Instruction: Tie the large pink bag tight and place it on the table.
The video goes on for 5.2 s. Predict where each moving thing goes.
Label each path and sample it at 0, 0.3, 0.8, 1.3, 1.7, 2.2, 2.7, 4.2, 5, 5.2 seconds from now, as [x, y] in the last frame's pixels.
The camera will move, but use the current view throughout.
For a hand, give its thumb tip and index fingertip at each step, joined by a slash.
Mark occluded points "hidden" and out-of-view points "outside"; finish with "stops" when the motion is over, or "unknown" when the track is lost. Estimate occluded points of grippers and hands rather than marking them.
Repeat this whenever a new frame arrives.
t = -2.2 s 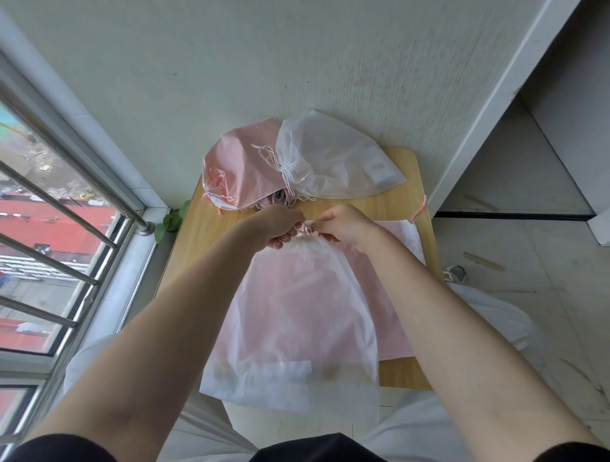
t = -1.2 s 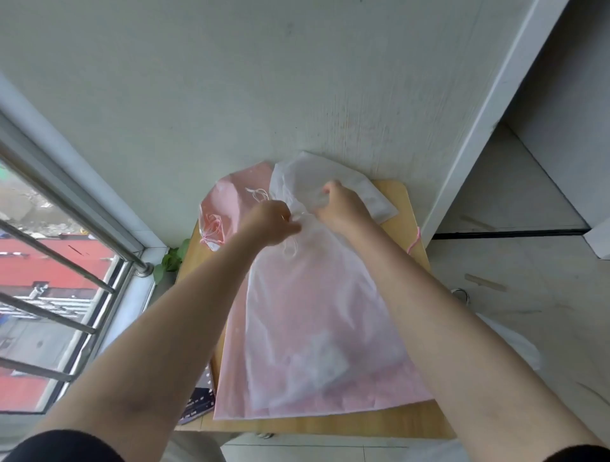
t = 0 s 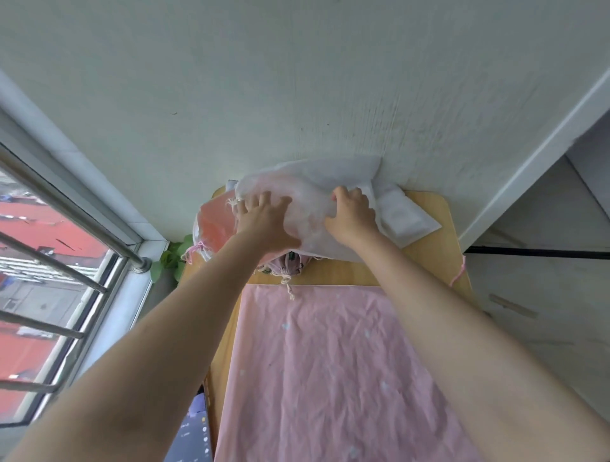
translucent white drawstring bag: [310, 203] [320, 213] stops
large pink drawstring bag: [338, 376] [338, 376] [354, 395] [323, 400] [315, 404] [317, 407] [311, 402] [326, 410] [316, 407] [321, 407]
left hand: [300, 240]/[289, 198] [358, 288]/[352, 283] [355, 304]/[336, 316] [285, 323]/[295, 305] [267, 236]/[276, 244] [302, 262]/[289, 285] [297, 266]/[289, 284] [242, 305]/[254, 317] [251, 257]/[248, 260] [278, 246]/[278, 250]
right hand: [325, 213]/[336, 202] [378, 267]/[381, 268] [369, 275]/[355, 271] [334, 269]/[333, 276] [320, 273]/[312, 268] [384, 260]/[385, 257] [372, 263]/[361, 268] [387, 256]/[387, 263] [372, 273]/[384, 293] [362, 285]/[378, 306]

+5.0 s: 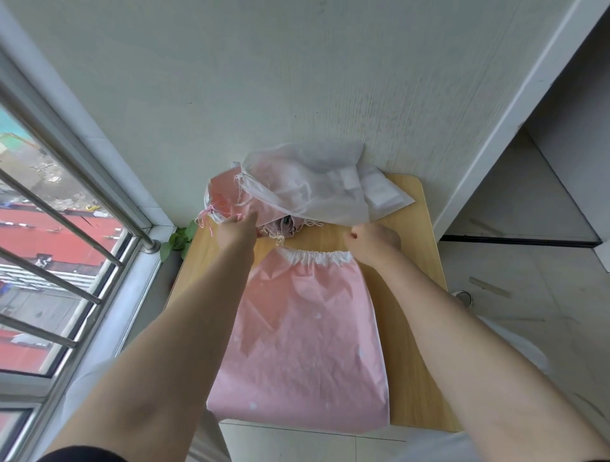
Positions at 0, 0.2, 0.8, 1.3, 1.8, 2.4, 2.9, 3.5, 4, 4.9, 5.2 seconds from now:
left hand: [252, 213]/[250, 217] [275, 203]/[275, 206] [251, 246]/[261, 250] [293, 186]/[300, 198] [266, 205]/[251, 194] [304, 239]/[305, 246] [292, 244]/[294, 242] [306, 248]/[311, 251] [302, 238]/[303, 247] [307, 243]/[308, 235] [309, 236]/[313, 226]
right hand: [351, 228]/[360, 245] [343, 239]/[355, 253] [364, 229]/[364, 239] [292, 225]/[327, 233] [313, 212]/[319, 231] [355, 217]/[363, 216] [302, 243]/[328, 256] [293, 214]/[291, 213] [317, 237]/[320, 248] [308, 248]/[303, 244] [307, 243]/[299, 237]

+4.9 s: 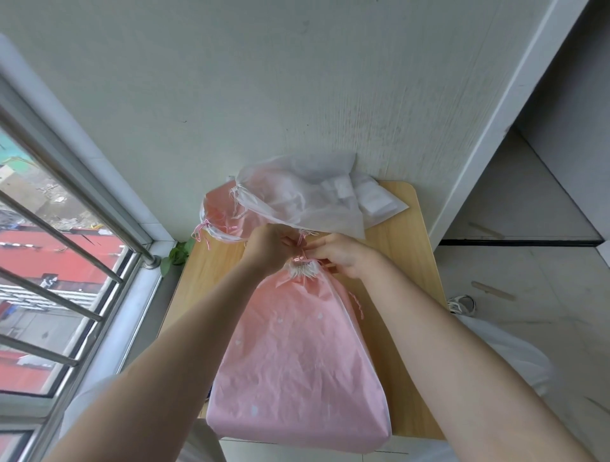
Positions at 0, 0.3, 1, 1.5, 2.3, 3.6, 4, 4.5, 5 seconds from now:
left hand: [300, 252]/[301, 245] [302, 246]/[305, 235] [306, 244]/[304, 251] [309, 232]/[311, 240] [291, 248]/[293, 257] [300, 270]/[297, 265] [297, 259]/[278, 271] [290, 255]/[281, 264] [302, 250]/[304, 256]
right hand: [302, 257]/[297, 253] [300, 252]/[293, 247] [345, 210]/[340, 210] [311, 243]/[307, 242] [345, 195]/[334, 215] [321, 264]/[321, 265] [323, 263]/[322, 266] [330, 255]/[330, 259] [318, 260]/[312, 262]

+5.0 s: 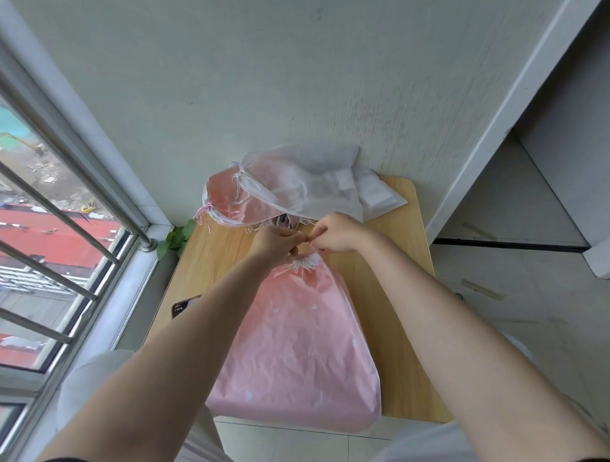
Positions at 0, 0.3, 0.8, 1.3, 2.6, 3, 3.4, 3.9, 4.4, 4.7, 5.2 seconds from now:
left hand: [304, 237]/[305, 243] [313, 246]/[312, 252] [303, 238]/[307, 250] [298, 241]/[303, 250] [305, 248]/[295, 246] [311, 248]/[302, 255] [305, 246]/[298, 254] [307, 235]/[290, 229] [313, 241]/[307, 243] [312, 233]/[309, 237] [290, 244]/[286, 240]
right hand: [319, 247]/[313, 249] [304, 212]/[301, 206] [314, 236]/[306, 234] [326, 239]/[325, 242] [311, 241]/[313, 237] [313, 237]/[309, 235] [314, 243]/[310, 242] [313, 244]/[319, 243] [314, 244]/[319, 242] [319, 239]/[322, 239] [336, 227]/[341, 233]

